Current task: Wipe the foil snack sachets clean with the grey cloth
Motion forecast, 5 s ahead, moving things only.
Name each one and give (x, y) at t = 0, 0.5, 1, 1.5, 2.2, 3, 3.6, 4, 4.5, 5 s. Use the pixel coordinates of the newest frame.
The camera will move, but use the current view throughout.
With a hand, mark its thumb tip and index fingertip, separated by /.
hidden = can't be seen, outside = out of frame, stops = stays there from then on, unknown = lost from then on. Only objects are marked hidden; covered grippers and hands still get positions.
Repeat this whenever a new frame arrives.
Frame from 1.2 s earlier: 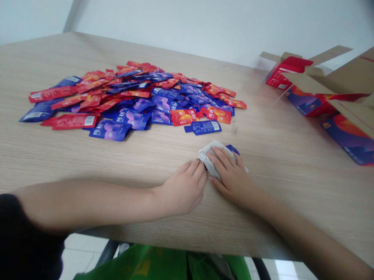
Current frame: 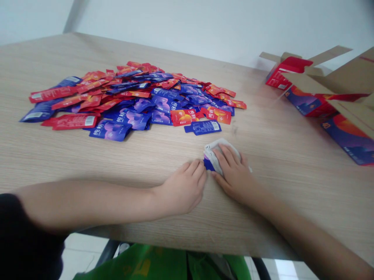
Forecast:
grey cloth: (221, 152) (229, 148) (229, 150) (229, 150) (241, 142) (233, 142) stops
blue foil snack sachet: (221, 159) (221, 159) (216, 155) (215, 153) (217, 151) (214, 163) (210, 158) (210, 158) (213, 159) (216, 166)
left hand: (203, 191)/(205, 172) (203, 191)/(206, 171) (202, 177)/(200, 163) (208, 156)/(202, 147) (207, 156)/(205, 152) (218, 177)/(229, 165) (226, 185)/(232, 172) (229, 187)/(233, 169) (204, 174)/(202, 155) (203, 176)/(208, 158)
right hand: (213, 171)/(214, 151) (220, 162)/(221, 145) (231, 161)/(225, 146) (237, 165)/(229, 145) (243, 150)/(236, 144) (235, 152)/(231, 141) stops

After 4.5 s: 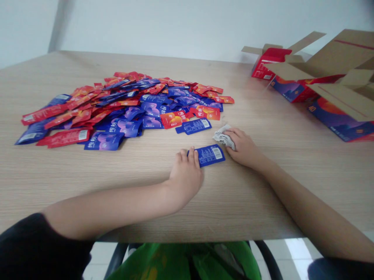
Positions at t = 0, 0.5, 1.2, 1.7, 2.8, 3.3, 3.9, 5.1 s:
grey cloth: (224, 137) (225, 138) (224, 138) (224, 138) (225, 138) (224, 138) (203, 154) (204, 153)
blue foil snack sachet: (206, 156) (209, 162) (210, 162) (211, 161) (211, 161) (211, 162) (207, 163) (212, 157)
left hand: (199, 171)/(196, 153) (198, 173)/(201, 156) (223, 186)/(228, 165) (223, 185)/(228, 167) (224, 185)/(225, 157) (209, 183)/(203, 160) (207, 190)/(199, 167) (205, 190)/(198, 169)
right hand: (227, 147)/(222, 136) (227, 147)/(222, 136) (226, 147)/(222, 136) (227, 148)/(223, 135) (228, 147)/(222, 135) (227, 148)/(222, 136) (202, 168)/(198, 152) (202, 169)/(199, 152)

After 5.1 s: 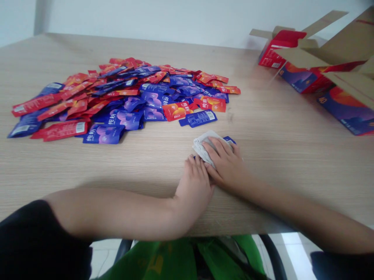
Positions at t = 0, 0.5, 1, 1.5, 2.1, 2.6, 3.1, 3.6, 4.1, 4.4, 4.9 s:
grey cloth: (210, 146) (206, 147) (206, 148) (208, 146) (219, 140) (219, 140) (217, 142) (221, 140) (220, 140) (210, 145) (213, 143)
right hand: (208, 163)/(204, 145) (206, 167)/(200, 149) (207, 168)/(201, 149) (208, 164)/(204, 145) (216, 156)/(214, 137) (216, 158)/(214, 139) (215, 159)/(211, 140) (217, 157)/(216, 138) (218, 156)/(216, 138) (210, 164)/(206, 146) (211, 162)/(209, 143)

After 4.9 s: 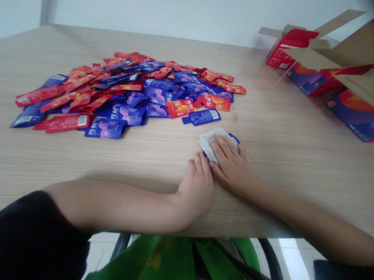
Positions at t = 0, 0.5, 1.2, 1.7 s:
right hand: (213, 162)/(212, 143) (212, 161)/(209, 144) (218, 155)/(215, 138) (216, 160)/(212, 141)

